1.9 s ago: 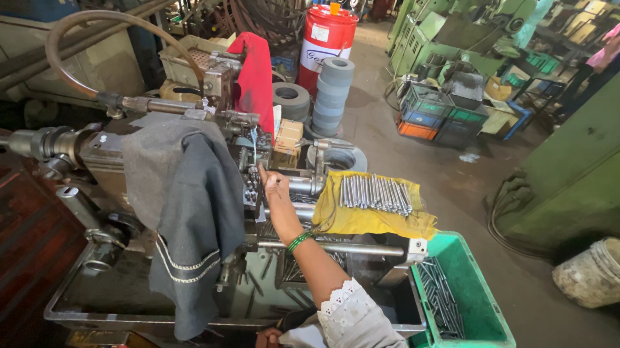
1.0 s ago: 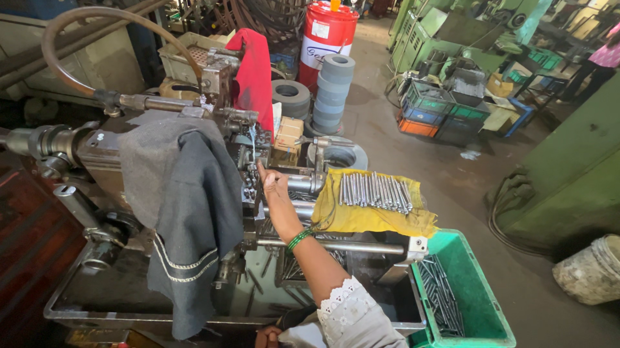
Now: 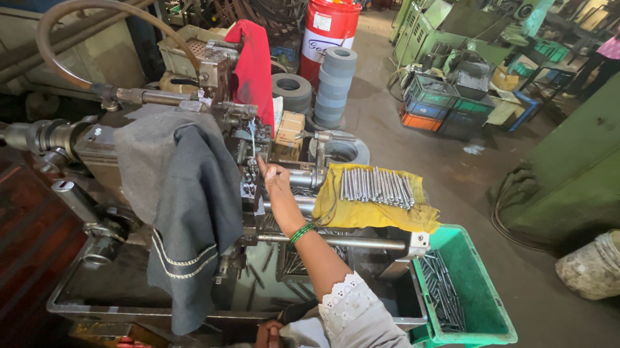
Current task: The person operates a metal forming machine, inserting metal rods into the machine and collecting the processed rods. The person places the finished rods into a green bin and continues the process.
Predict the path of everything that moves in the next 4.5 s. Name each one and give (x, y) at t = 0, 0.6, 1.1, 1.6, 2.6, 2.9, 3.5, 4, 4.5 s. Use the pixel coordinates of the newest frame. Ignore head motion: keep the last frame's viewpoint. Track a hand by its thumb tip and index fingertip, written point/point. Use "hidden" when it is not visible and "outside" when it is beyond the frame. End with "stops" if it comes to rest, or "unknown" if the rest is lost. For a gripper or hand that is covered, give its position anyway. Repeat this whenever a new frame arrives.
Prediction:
left hand: (272, 317)/(280, 317) (271, 317)/(278, 317) (280, 314)/(286, 317) (279, 312)/(286, 313) (287, 320)/(292, 321) (273, 315)/(279, 318) (250, 271)/(253, 261) (249, 273)/(253, 262) (251, 277)/(256, 267)
right hand: (271, 170)/(259, 159) (273, 170)/(257, 160) (313, 160)/(314, 148) (401, 174)/(404, 174) (349, 264)/(346, 255) (343, 291)/(335, 277) (342, 297)/(335, 285) stops

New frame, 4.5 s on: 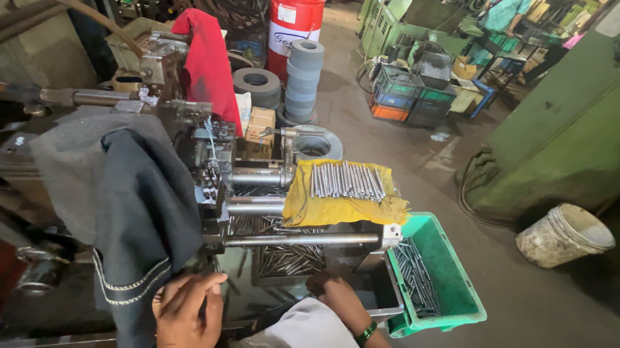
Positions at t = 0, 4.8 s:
right hand: (318, 294)/(310, 285) (194, 179)/(185, 174)

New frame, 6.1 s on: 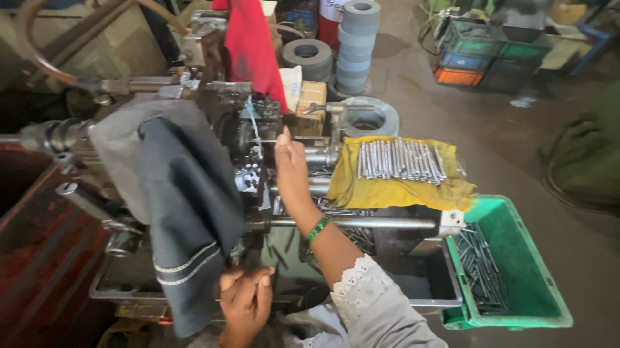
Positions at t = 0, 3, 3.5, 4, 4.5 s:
left hand: (265, 274)/(268, 270) (268, 246)/(272, 241) (260, 262)/(264, 257) stops
right hand: (281, 140)/(279, 137) (252, 177)/(251, 177) (276, 155)/(268, 145) (348, 134)/(353, 126) (384, 145)/(395, 134)

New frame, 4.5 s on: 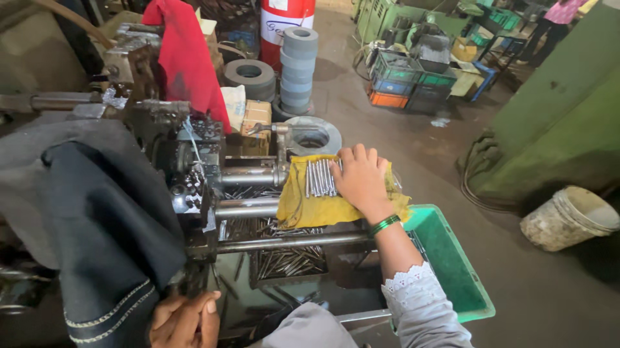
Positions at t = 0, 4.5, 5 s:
right hand: (331, 166)/(340, 155) (235, 197)/(243, 184) (248, 175)/(249, 167)

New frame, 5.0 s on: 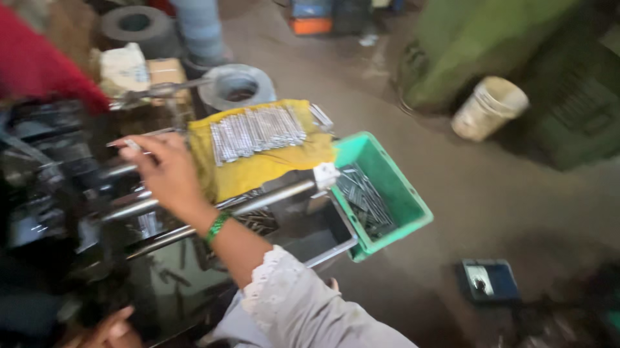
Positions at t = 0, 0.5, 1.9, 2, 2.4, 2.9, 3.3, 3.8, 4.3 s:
steel rod: (124, 144) (96, 147) (88, 159) (87, 158) (84, 162) (84, 163) (68, 165) (57, 153) (52, 161)
left hand: (116, 308)/(120, 304) (108, 319)/(110, 311) (108, 330)/(106, 326) (107, 331)/(105, 327) (103, 333)/(105, 327) (117, 332)/(116, 327) (123, 334)/(119, 328) (128, 335)/(125, 330) (127, 333)/(125, 327)
right hand: (125, 153)/(126, 143) (108, 155)/(102, 146) (81, 166)/(87, 160) (80, 166)/(86, 161) (78, 169)/(84, 162) (79, 170)/(85, 164) (71, 165)/(86, 164) (52, 153)/(72, 163) (52, 160)/(75, 175)

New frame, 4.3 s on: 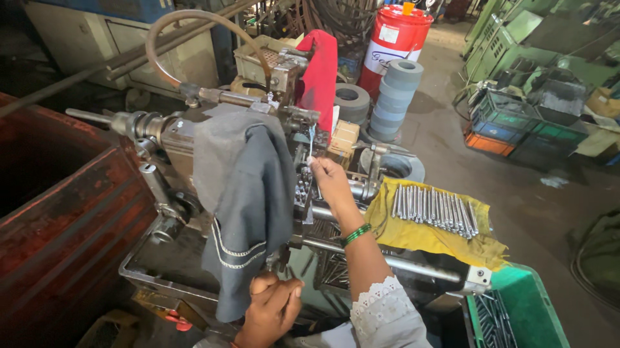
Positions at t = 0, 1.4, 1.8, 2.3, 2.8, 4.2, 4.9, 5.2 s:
right hand: (311, 161)/(313, 174) (321, 170)/(316, 167) (325, 168)/(311, 159) (326, 176)/(313, 164) (324, 176)/(314, 164) (325, 177)/(313, 164) (326, 178)/(319, 183) (327, 177)/(320, 183)

